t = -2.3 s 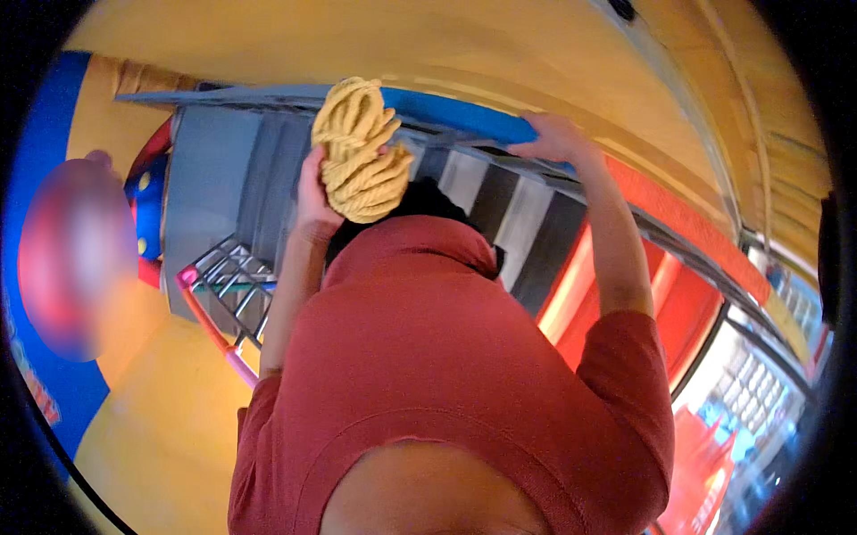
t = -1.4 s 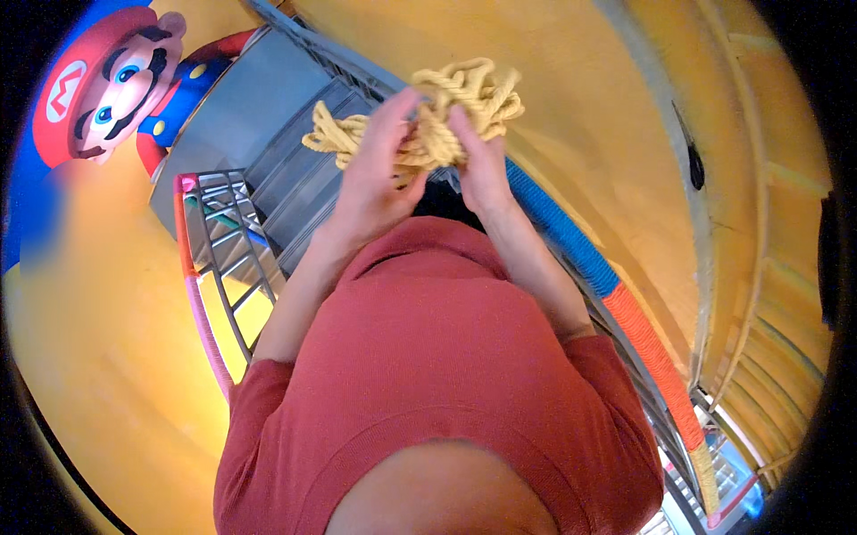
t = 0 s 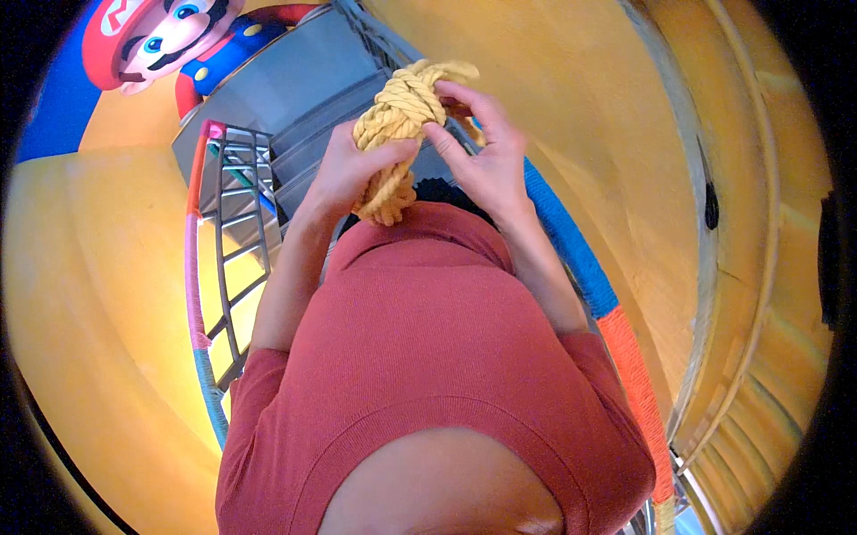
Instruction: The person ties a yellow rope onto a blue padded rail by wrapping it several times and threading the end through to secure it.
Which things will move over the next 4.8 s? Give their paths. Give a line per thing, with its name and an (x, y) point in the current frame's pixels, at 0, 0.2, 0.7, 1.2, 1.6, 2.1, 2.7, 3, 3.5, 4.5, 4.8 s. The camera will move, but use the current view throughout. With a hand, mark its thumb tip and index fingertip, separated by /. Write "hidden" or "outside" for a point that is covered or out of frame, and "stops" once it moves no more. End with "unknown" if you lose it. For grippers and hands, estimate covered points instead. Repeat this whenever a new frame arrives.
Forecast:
yellow rope: (399, 118) (396, 131) (407, 129) (402, 150) (401, 133) (397, 125) (338, 130) (328, 134) (290, 165) (305, 180) (302, 168)
left hand: (414, 142)/(411, 127) (397, 138)/(403, 128) (411, 164)/(397, 128) (383, 159)/(377, 151) (384, 167)/(378, 146) (379, 158)/(373, 138) (322, 163)/(321, 137) (293, 149)/(288, 117) (261, 192)/(269, 160) (257, 186)/(265, 184) (271, 173)/(278, 165)
right hand: (438, 122)/(447, 95) (442, 123)/(446, 94) (435, 124)/(437, 115) (440, 127)/(436, 123) (525, 98)/(507, 93) (408, 170)/(406, 165) (507, 136)/(489, 141) (546, 110)/(528, 113) (634, 135)/(619, 122) (628, 134)/(613, 124) (605, 131)/(595, 124)

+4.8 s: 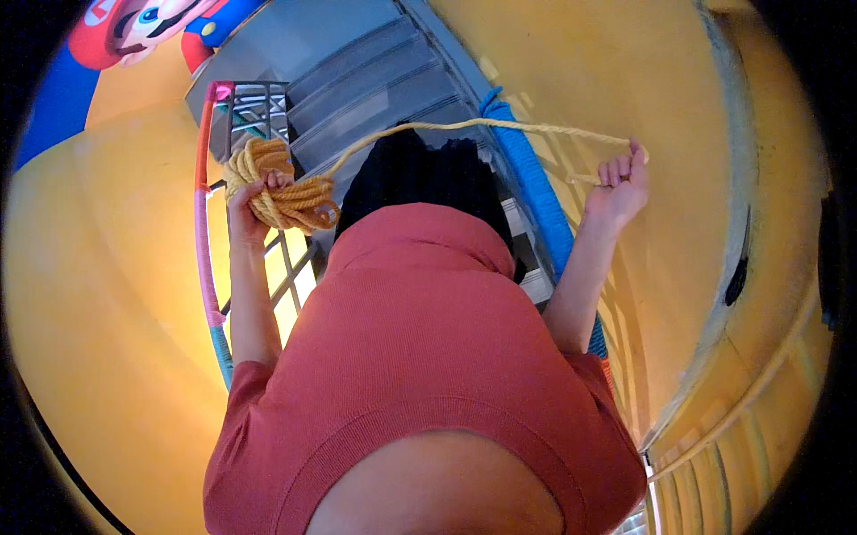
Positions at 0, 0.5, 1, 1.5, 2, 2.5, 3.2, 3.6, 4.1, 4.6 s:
yellow rope: (281, 195) (299, 104) (258, 90) (303, 82) (346, 49) (364, 94) (372, 101) (364, 115) (379, 110) (379, 108)
left hand: (259, 182)/(267, 169) (311, 108)/(317, 107) (234, 85)/(270, 74) (289, 55)/(335, 52) (335, 75)/(378, 51) (354, 140)/(388, 108) (356, 113)/(373, 93) (380, 131)/(392, 109) (355, 59)/(373, 70) (359, 81)/(368, 88)
right hand: (644, 151)/(634, 138) (656, 220)/(655, 189) (567, 155)/(547, 157) (486, 102)/(485, 105) (405, 66)/(392, 58) (381, 84)/(386, 67) (383, 127)/(409, 80) (348, 140)/(368, 100) (367, 126)/(388, 98) (376, 115)/(397, 89)

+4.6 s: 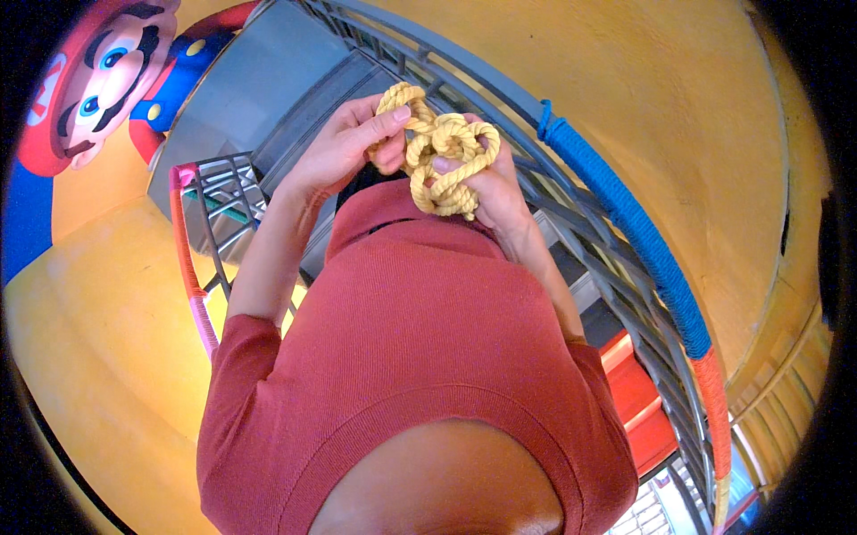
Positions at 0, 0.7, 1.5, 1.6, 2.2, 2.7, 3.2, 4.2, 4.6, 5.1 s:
yellow rope: (439, 150) (445, 152) (445, 152) (445, 149) (435, 132) (434, 115) (436, 124) (445, 121) (441, 116) (453, 125)
left hand: (410, 117)/(417, 125) (422, 127)/(420, 107) (415, 124)/(425, 119) (406, 119)/(416, 114) (386, 66)/(383, 82) (351, 40)/(372, 55) (409, 77)/(403, 86) (410, 98)/(401, 85) (421, 56)/(417, 39) (435, 107)/(432, 94)
right hand: (437, 160)/(448, 121) (449, 173)/(452, 133) (455, 182)/(457, 138) (462, 175)/(463, 133) (451, 174)/(448, 132) (475, 144)/(459, 107) (474, 141)/(463, 109) (467, 144)/(460, 110) (475, 144)/(465, 112) (476, 123)/(464, 102)

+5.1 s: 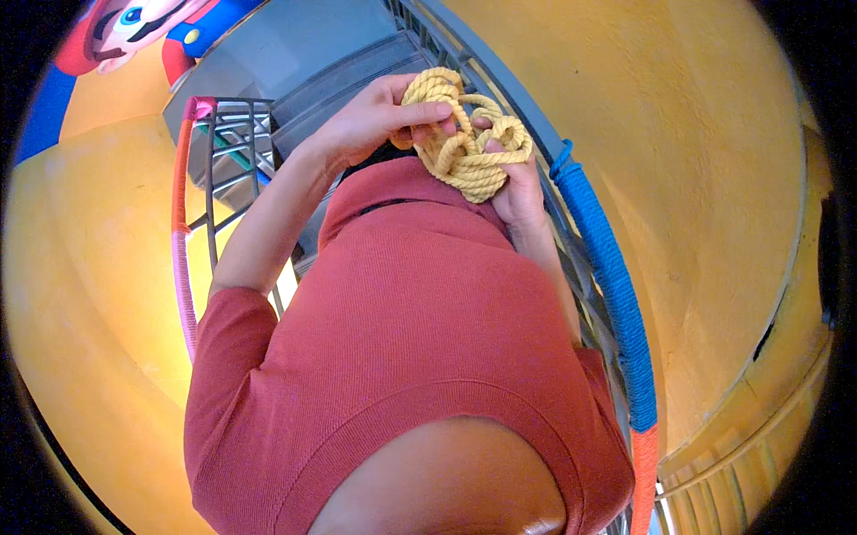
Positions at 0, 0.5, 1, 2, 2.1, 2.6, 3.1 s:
yellow rope: (463, 139) (446, 122) (463, 125) (438, 138) (429, 129) (429, 123) (369, 92)
left hand: (448, 118)/(452, 102) (409, 92)/(415, 74) (466, 148)/(460, 78) (431, 166)/(450, 87) (396, 139)/(406, 85) (442, 131)/(439, 97) (371, 76)/(379, 42)
right hand: (487, 143)/(483, 119) (497, 131)/(494, 109) (484, 151)/(489, 107) (461, 137)/(468, 119) (514, 126)/(523, 114) (532, 112)/(497, 99) (544, 110)/(523, 103)

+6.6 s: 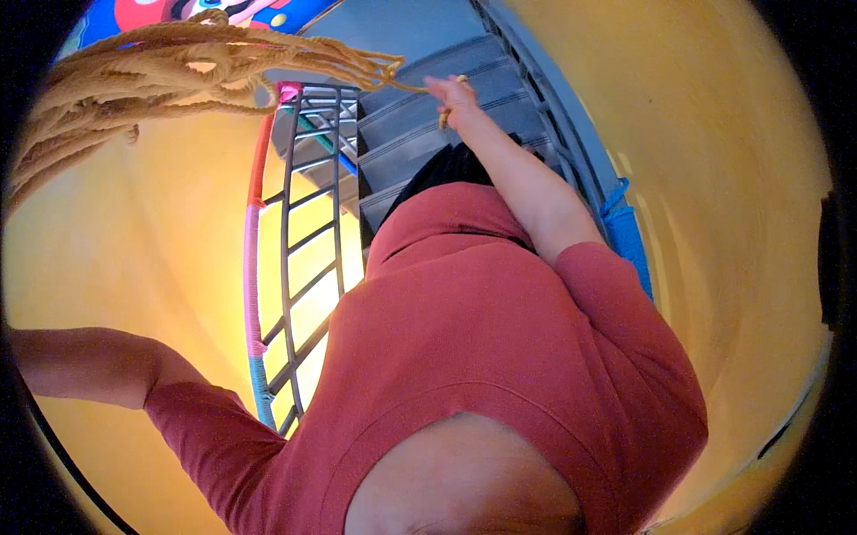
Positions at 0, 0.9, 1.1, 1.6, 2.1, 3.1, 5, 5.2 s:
yellow rope: (174, 70) (195, 185) (286, 154) (395, 120) (373, 169) (186, 140) (188, 66) (180, 89)
right hand: (431, 79)/(446, 76) (418, 98)/(421, 106) (429, 79)/(423, 95) (454, 83)/(442, 91) (715, 130)/(702, 107) (488, 85)/(484, 89) (353, 96)/(361, 101) (365, 70)/(364, 83)

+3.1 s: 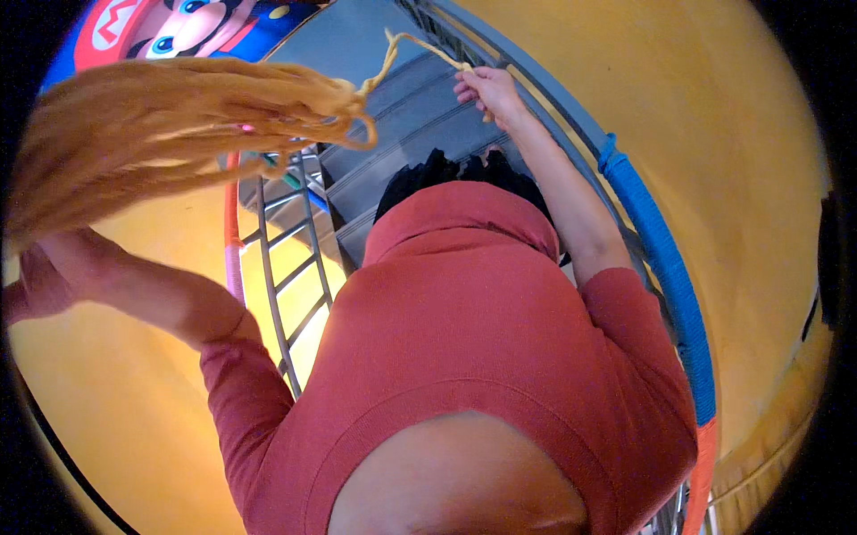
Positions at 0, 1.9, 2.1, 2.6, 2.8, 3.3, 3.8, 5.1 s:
yellow rope: (181, 118) (169, 71) (180, 59) (184, 89) (185, 95) (175, 124) (295, 98) (229, 178)
right hand: (464, 74)/(460, 80) (338, 96)/(345, 102) (348, 69)/(349, 81) (450, 95)/(443, 102) (474, 107)/(466, 111) (504, 96)/(495, 100) (280, 5)/(293, 28) (467, 175)/(467, 161)

